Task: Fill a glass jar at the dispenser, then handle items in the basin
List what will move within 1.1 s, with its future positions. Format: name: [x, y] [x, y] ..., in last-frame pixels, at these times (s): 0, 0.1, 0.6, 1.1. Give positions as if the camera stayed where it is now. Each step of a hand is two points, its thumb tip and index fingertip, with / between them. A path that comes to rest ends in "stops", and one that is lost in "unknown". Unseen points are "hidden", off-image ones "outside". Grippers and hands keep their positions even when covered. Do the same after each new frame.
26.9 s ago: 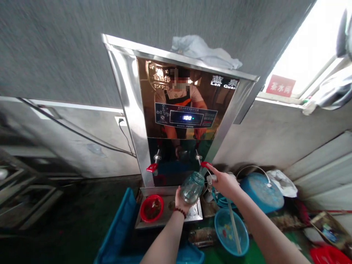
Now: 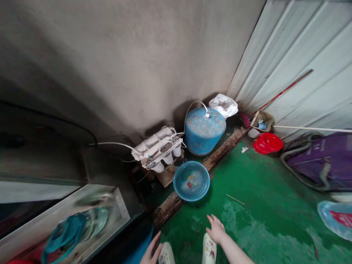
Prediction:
left hand: [161, 240]/[160, 233] [173, 212]/[174, 209] [185, 182]/[185, 183] [184, 180]/[186, 177]
right hand: [206, 229]/[207, 216] [201, 212]/[203, 206] [190, 186]/[190, 180] [201, 184]/[199, 185]

